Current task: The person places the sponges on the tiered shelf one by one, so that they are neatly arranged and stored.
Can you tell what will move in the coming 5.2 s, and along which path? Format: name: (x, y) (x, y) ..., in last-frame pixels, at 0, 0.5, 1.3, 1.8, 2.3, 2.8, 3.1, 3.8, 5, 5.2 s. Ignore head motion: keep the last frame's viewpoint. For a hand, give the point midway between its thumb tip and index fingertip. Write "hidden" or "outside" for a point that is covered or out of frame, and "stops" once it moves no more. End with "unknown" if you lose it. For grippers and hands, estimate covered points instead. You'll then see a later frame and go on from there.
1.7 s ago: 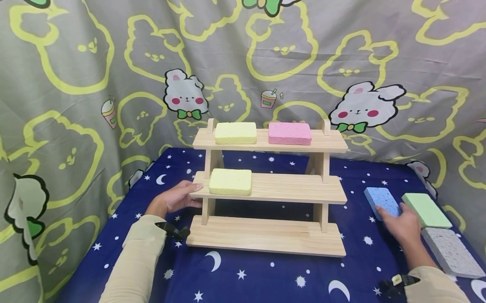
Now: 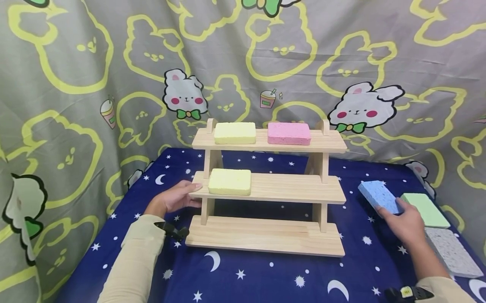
blue sponge: (379, 198) (369, 188) (344, 186) (317, 184) (302, 184) (295, 184) stops
right hand: (395, 204) (383, 193) (356, 191) (329, 188) (312, 186) (304, 185) (304, 185) (303, 185) (324, 186) (332, 187)

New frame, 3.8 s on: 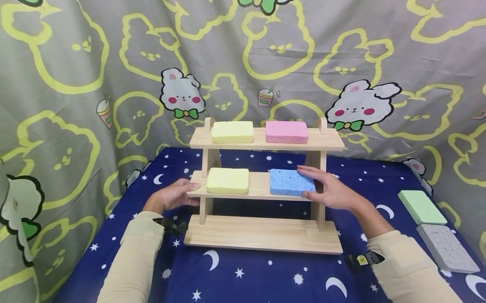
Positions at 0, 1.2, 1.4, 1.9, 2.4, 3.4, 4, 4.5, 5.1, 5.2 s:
right hand: (301, 183) (322, 184) (330, 185) (354, 189) (378, 196) (430, 222) (465, 247) (467, 256) (461, 258) (461, 258)

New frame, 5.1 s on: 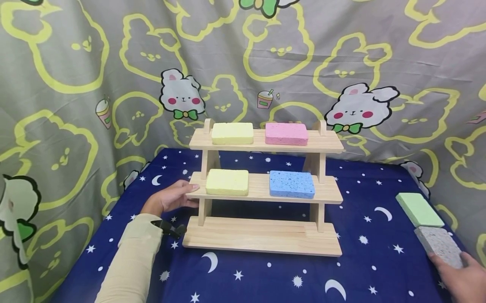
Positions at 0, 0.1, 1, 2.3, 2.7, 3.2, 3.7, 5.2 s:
gray sponge: (443, 250) (442, 250) (422, 247) (365, 231) (352, 233) (319, 235) (280, 239) (226, 232)
right hand: (458, 260) (458, 260) (436, 253) (374, 237) (358, 238) (324, 239) (286, 243) (230, 234)

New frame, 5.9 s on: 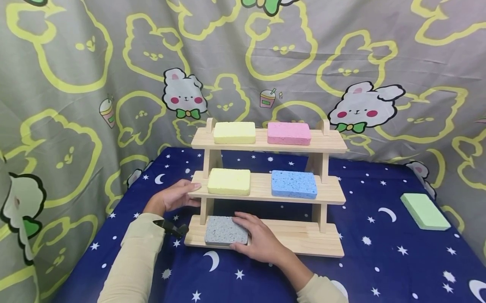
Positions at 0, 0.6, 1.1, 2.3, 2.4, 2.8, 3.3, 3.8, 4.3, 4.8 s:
right hand: (231, 234) (238, 233) (262, 233) (354, 220) (366, 216) (403, 214) (435, 214) (437, 219) (437, 223) (431, 224)

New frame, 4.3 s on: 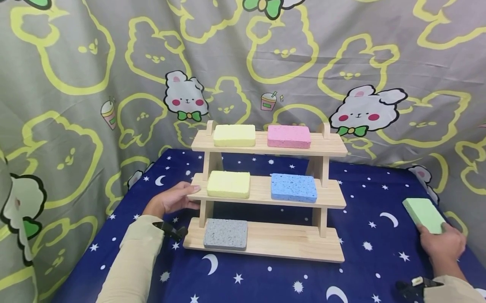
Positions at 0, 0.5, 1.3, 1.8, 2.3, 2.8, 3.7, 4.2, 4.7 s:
green sponge: (425, 216) (420, 219) (406, 228) (396, 235) (379, 230) (366, 230) (326, 235) (296, 239) (292, 238)
right hand: (440, 228) (434, 230) (422, 239) (412, 244) (396, 242) (381, 241) (339, 244) (309, 245) (304, 244)

